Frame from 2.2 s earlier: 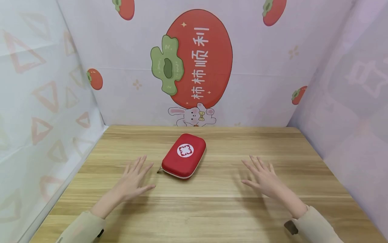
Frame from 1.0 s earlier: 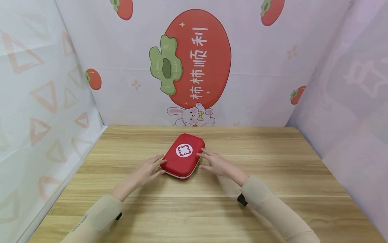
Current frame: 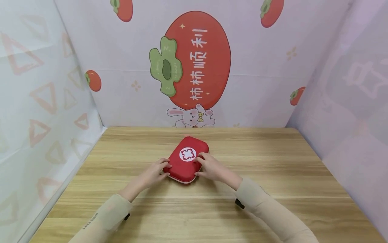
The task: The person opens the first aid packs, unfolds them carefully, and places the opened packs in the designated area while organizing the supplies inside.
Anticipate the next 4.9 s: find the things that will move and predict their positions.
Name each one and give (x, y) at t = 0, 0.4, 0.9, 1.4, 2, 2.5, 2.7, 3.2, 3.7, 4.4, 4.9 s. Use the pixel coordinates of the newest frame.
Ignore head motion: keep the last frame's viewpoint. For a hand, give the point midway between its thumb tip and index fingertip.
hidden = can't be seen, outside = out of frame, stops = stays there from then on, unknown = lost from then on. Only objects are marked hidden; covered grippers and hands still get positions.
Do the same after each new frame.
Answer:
red zippered first aid case: (187, 159) (192, 164) (199, 171) (203, 177) (202, 178) (203, 177) (202, 177) (202, 176) (200, 173) (199, 168) (198, 169)
left hand: (171, 172) (175, 177) (183, 185) (185, 192) (175, 191) (176, 193) (176, 193) (174, 191) (177, 196) (181, 196) (172, 188)
right hand: (194, 169) (200, 175) (208, 183) (213, 190) (212, 186) (211, 188) (211, 188) (209, 186) (203, 183) (197, 179) (199, 178)

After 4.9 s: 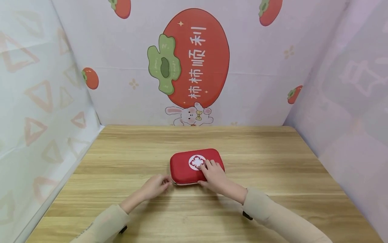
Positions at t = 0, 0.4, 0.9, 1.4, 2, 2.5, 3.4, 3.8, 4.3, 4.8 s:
red zippered first aid case: (196, 167) (196, 170) (194, 174) (192, 175) (191, 174) (190, 170) (190, 166) (190, 166) (192, 167) (200, 172)
left hand: (170, 186) (163, 175) (164, 163) (169, 156) (169, 157) (168, 167) (166, 189) (170, 194) (166, 188) (166, 174)
right hand: (198, 176) (201, 186) (203, 191) (199, 191) (194, 190) (189, 185) (188, 180) (188, 180) (191, 182) (197, 189)

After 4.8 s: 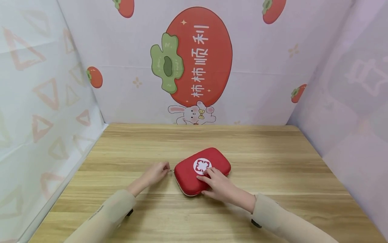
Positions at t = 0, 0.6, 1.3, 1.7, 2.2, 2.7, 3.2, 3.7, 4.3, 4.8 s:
left hand: (168, 172) (173, 162) (172, 164) (170, 176) (170, 186) (179, 195) (179, 194) (181, 170) (185, 160) (185, 161)
right hand: (200, 187) (203, 181) (202, 180) (202, 180) (202, 180) (202, 180) (203, 179) (215, 173) (230, 177) (227, 181)

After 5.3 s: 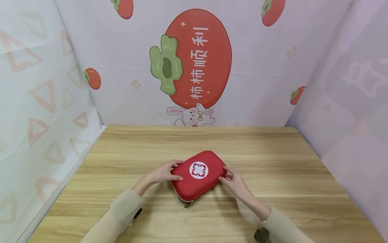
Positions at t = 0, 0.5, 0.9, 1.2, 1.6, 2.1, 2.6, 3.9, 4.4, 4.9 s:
left hand: (183, 171) (181, 179) (179, 182) (179, 185) (180, 185) (177, 182) (179, 175) (205, 171) (197, 172) (178, 172)
right hand: (221, 173) (213, 168) (208, 164) (206, 160) (204, 158) (205, 163) (201, 174) (210, 183) (222, 183) (232, 180)

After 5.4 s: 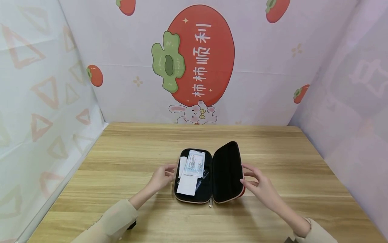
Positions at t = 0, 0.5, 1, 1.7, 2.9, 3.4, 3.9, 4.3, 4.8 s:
red zippered first aid case: (210, 175) (212, 176) (207, 178) (198, 181) stops
white printed sachet: (195, 163) (195, 163) (195, 163) (195, 163) (195, 163) (195, 163) (195, 163) (186, 168) (183, 170)
left hand: (174, 174) (174, 177) (168, 179) (158, 184) stops
right hand: (242, 174) (249, 174) (246, 178) (237, 185) (212, 175) (193, 171) (185, 173) (182, 175) (182, 177)

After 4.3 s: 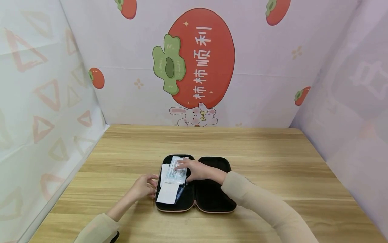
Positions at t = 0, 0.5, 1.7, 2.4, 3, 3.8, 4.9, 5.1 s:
teal and white packet: hidden hidden (181, 163) (189, 160) (202, 165) (224, 169) (226, 174) (225, 174)
right hand: (180, 176) (180, 178) (183, 161) (191, 154) (206, 156) (229, 162) (231, 168) (229, 168)

